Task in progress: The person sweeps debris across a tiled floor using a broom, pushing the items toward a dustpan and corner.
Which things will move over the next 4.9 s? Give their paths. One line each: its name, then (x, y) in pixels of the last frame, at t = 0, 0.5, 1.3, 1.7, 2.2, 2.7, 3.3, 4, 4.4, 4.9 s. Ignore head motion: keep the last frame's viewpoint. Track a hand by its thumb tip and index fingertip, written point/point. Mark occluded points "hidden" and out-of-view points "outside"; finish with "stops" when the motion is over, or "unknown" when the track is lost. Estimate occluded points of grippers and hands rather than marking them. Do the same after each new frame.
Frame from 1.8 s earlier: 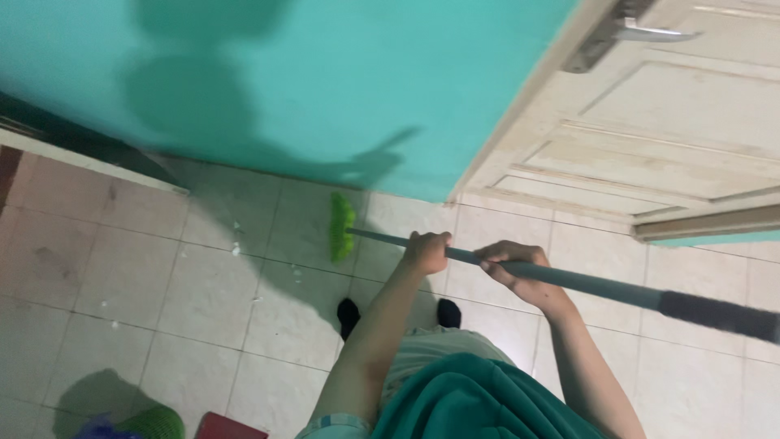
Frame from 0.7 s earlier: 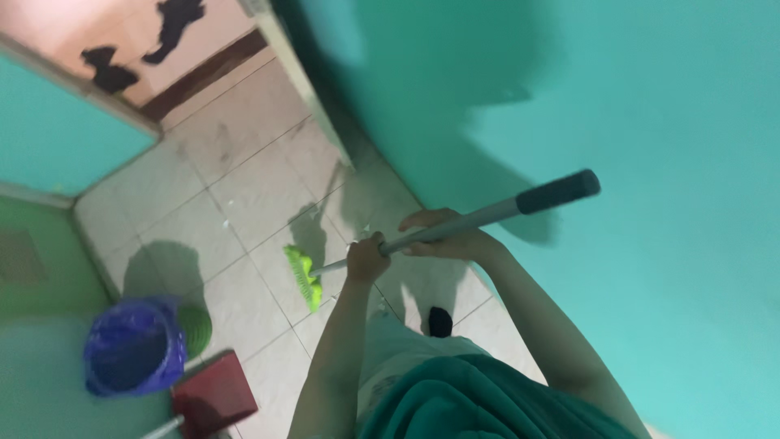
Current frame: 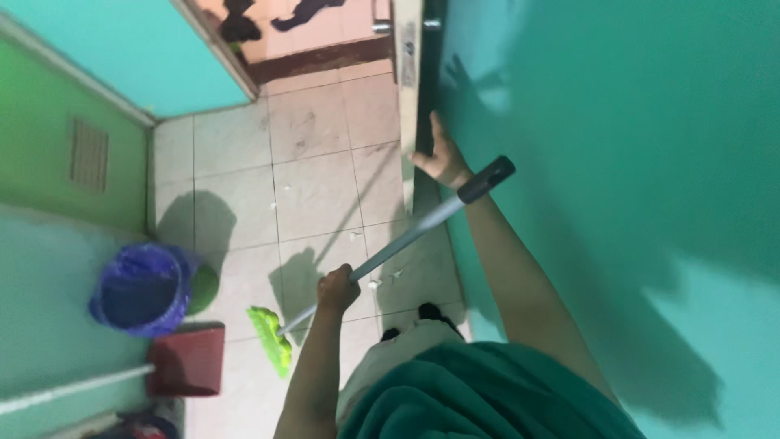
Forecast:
green broom with grey handle: (372, 263) (366, 254) (313, 257) (258, 198) (208, 189) (190, 118) (184, 54) (173, 7) (183, 0) (186, 1)
white panelled door: (417, 98) (358, 67) (275, 21) outside (318, 3) (318, 3) (318, 3) outside outside outside
left hand: (351, 277)/(350, 277) (346, 267)/(346, 267) (299, 272)/(297, 270) (268, 224)/(265, 222) (232, 212)/(224, 210) (217, 147)/(213, 148) (200, 90)/(200, 87) outside outside outside
right hand: (410, 151)/(434, 106) (353, 137)/(346, 100) (304, 237)/(275, 231) (241, 169)/(240, 175) (184, 164)/(185, 169) (152, 77)/(153, 82) (157, 9)/(160, 18) outside/(177, 5) outside/(188, 1) outside/(197, 3)

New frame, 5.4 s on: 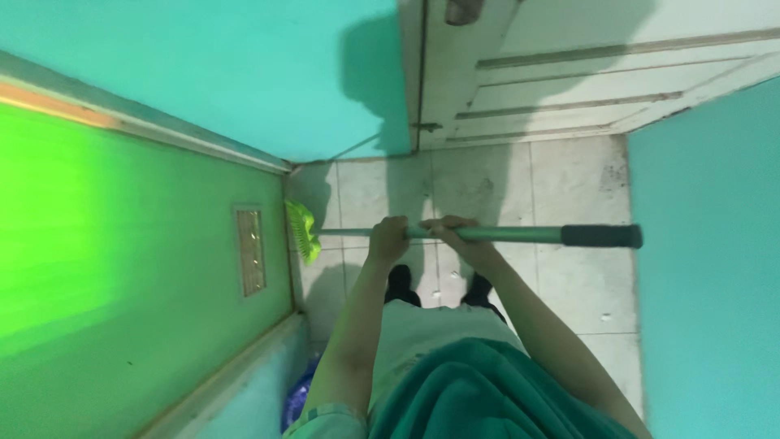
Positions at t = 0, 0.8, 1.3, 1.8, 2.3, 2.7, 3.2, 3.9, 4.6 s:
green broom with grey handle: (417, 233) (527, 286) (501, 347) (566, 370) (529, 369) (434, 360) outside (468, 369) (463, 319)
left hand: (405, 232)/(403, 231) (511, 269)/(518, 266) (474, 329)/(474, 318) (542, 348)/(548, 343) (494, 349)/(498, 339) (418, 337)/(419, 336) outside (452, 346)/(457, 342) (452, 296)/(453, 293)
right hand: (436, 232)/(426, 227) (549, 308)/(547, 297) (541, 380)/(536, 376) (607, 412)/(603, 398) (577, 417)/(571, 400) (453, 398)/(453, 386) outside (477, 418)/(480, 412) (472, 363)/(477, 357)

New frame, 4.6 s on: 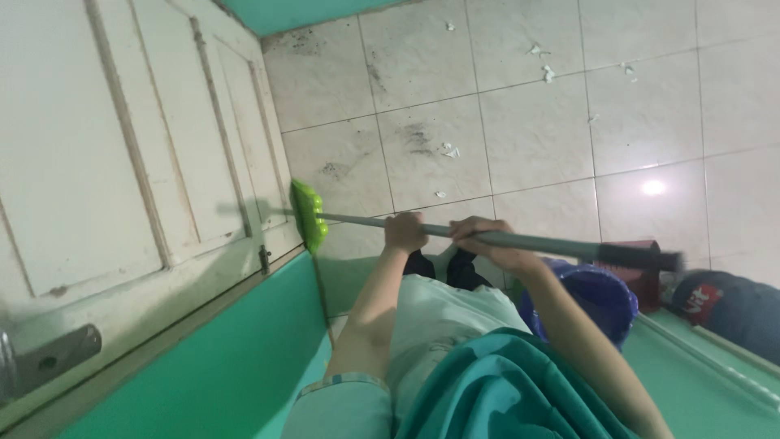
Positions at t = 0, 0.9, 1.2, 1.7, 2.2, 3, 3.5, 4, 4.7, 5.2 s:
green broom with grey handle: (436, 230) (495, 282) (606, 259) (566, 235) (468, 215) (420, 176) (585, 106) (395, 132) (474, 94) (448, 58)
left hand: (425, 227)/(423, 225) (473, 277)/(475, 270) (586, 248)/(583, 244) (543, 224)/(532, 227) (456, 210)/(456, 207) (405, 182)/(404, 179) (561, 124)/(557, 114) (386, 142)/(387, 137) (462, 108)/(459, 107) (432, 90)/(431, 82)
right hand: (465, 243)/(459, 237) (542, 304)/(536, 298) (659, 288)/(655, 285) (628, 262)/(624, 253) (490, 223)/(484, 217) (449, 172)/(445, 172) (642, 99)/(634, 100) (408, 115)/(401, 112) (514, 85)/(510, 80) (483, 20)/(478, 27)

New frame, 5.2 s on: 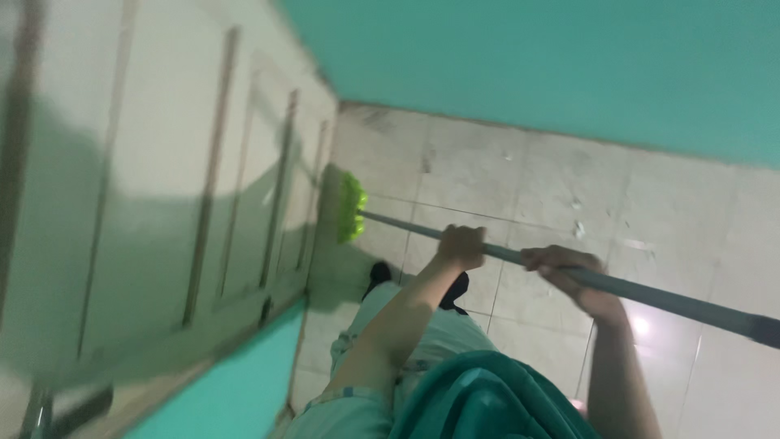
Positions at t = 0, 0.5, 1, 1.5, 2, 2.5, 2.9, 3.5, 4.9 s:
green broom with grey handle: (500, 252) (395, 237) (405, 141) (372, 241) (374, 113) (381, 314) (401, 311) (376, 232) (445, 104)
left hand: (475, 252)/(477, 243) (395, 244)/(394, 238) (413, 152)/(404, 150) (383, 251)/(371, 250) (379, 122)/(372, 118) (398, 316)/(386, 314) (401, 305)/(401, 303) (390, 234)/(380, 232) (434, 123)/(428, 117)
right hand: (541, 269)/(535, 271) (391, 232)/(392, 237) (410, 135)/(408, 137) (367, 227)/(365, 229) (373, 101)/(379, 104) (370, 314)/(371, 318) (401, 323)/(393, 329) (391, 211)/(388, 219) (473, 80)/(465, 81)

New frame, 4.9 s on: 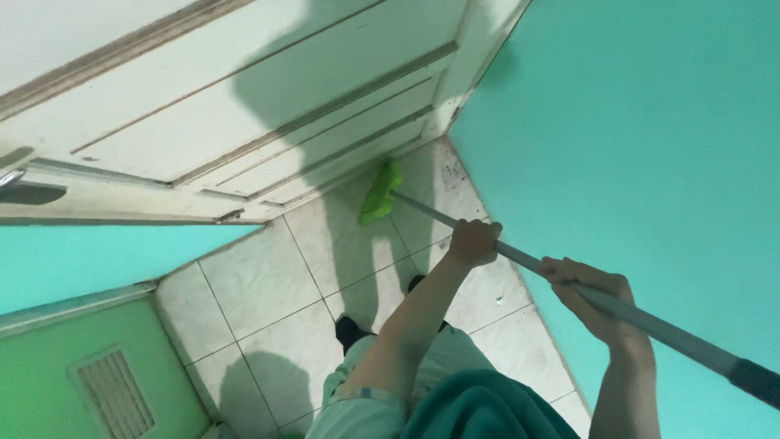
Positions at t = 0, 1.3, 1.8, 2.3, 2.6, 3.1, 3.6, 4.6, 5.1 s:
green broom with grey handle: (517, 255) (513, 268) (495, 304) (521, 372) (557, 435) (468, 298) (505, 375) outside (456, 402)
left hand: (491, 245)/(492, 237) (492, 252)/(495, 255) (477, 284)/(480, 282) (500, 343)/(503, 345) (523, 392)/(527, 390) (446, 270)/(448, 270) (483, 346)/(483, 344) outside (441, 367)/(445, 362)
right hand: (558, 283)/(553, 277) (548, 299)/(546, 287) (520, 360)/(523, 348) (542, 424)/(543, 421) outside (495, 335)/(493, 334) (521, 438)/(528, 434) outside outside

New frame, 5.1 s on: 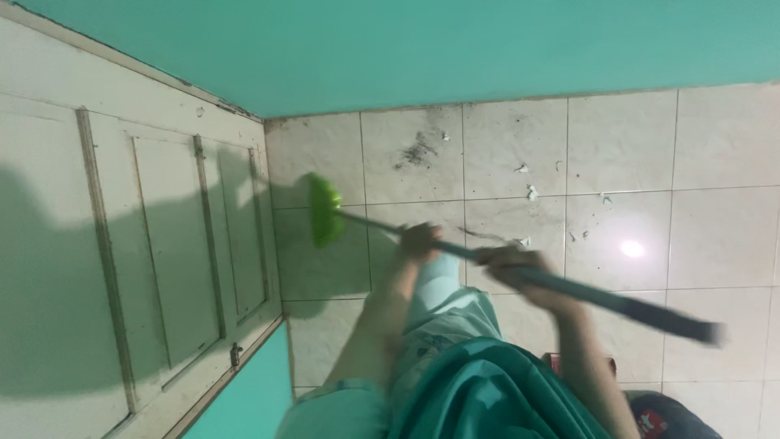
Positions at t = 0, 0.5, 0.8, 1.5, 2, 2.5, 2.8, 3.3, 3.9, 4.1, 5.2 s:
green broom with grey handle: (455, 249) (522, 238) (352, 189) (566, 215) (409, 254) (572, 253) (398, 186) (427, 153) (358, 146) (386, 145) (391, 262)
left hand: (444, 237)/(442, 231) (512, 230)/(513, 223) (354, 182)/(352, 169) (543, 205)/(542, 201) (392, 243)/(391, 237) (537, 239)/(540, 234) (383, 178)/(382, 173) (429, 160)/(430, 160) (358, 152)/(357, 150) (378, 147)/(384, 140) (382, 247)/(383, 241)
right hand: (491, 275)/(487, 271) (564, 290)/(553, 277) (365, 205)/(357, 197) (625, 257)/(616, 251) (442, 279)/(439, 274) (644, 313)/(651, 319) (423, 209)/(423, 207) (426, 151)/(422, 148) (369, 136)/(372, 143) (393, 135)/(391, 137) (403, 284)/(402, 280)

